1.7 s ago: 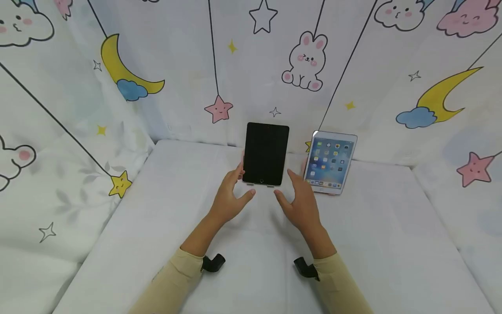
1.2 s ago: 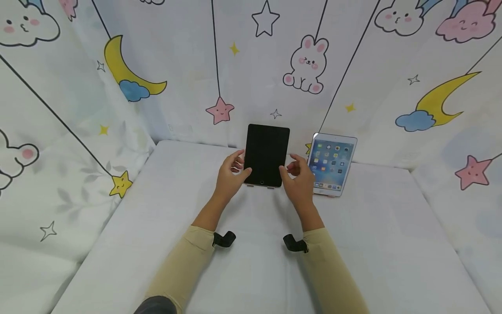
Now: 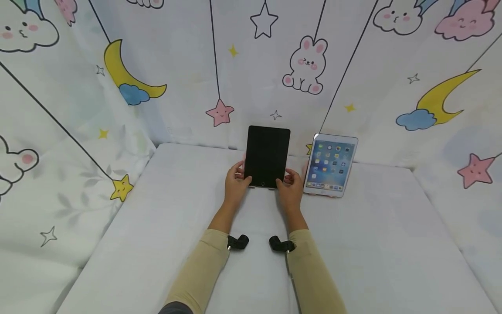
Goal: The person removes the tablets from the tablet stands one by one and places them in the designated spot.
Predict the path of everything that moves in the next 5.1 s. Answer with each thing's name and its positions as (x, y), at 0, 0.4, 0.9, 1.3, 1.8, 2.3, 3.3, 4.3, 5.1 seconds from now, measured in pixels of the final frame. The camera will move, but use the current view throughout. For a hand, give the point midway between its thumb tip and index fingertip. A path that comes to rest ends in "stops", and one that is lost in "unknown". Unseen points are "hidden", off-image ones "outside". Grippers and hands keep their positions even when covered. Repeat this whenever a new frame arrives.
black tablet: (267, 157) (267, 157) (268, 157) (268, 157) (267, 157) (268, 155) (243, 145) (218, 159) (218, 171)
left hand: (249, 169) (249, 171) (249, 172) (249, 173) (248, 171) (246, 167) (221, 161) (197, 169) (198, 178)
right hand: (283, 175) (283, 175) (284, 175) (284, 176) (283, 176) (283, 173) (261, 166) (239, 176) (237, 184)

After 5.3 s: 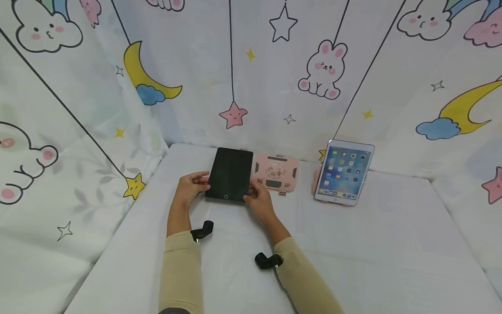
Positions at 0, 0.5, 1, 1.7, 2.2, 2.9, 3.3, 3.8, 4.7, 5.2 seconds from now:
left hand: (209, 180) (210, 181) (211, 181) (212, 181) (211, 180) (217, 156) (245, 152) (297, 144) (338, 173) (324, 178)
right hand: (247, 189) (248, 189) (248, 188) (248, 187) (249, 186) (255, 174) (281, 160) (329, 155) (379, 173) (365, 187)

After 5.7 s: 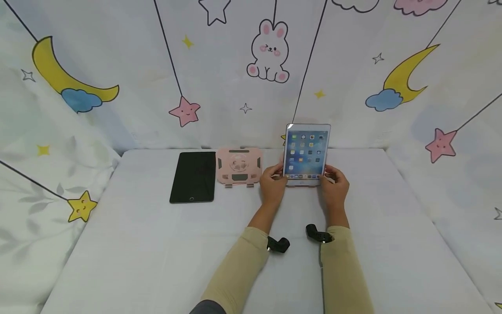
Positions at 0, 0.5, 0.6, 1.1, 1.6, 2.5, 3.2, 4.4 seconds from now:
white tablet with lit screen: (306, 154) (306, 156) (306, 156) (307, 156) (309, 154) (340, 152) (359, 164) (352, 182)
left hand: (286, 171) (286, 173) (285, 174) (286, 172) (287, 172) (315, 171) (337, 176) (338, 186)
right hand: (325, 171) (324, 172) (323, 173) (323, 175) (326, 173) (358, 172) (382, 178) (381, 192)

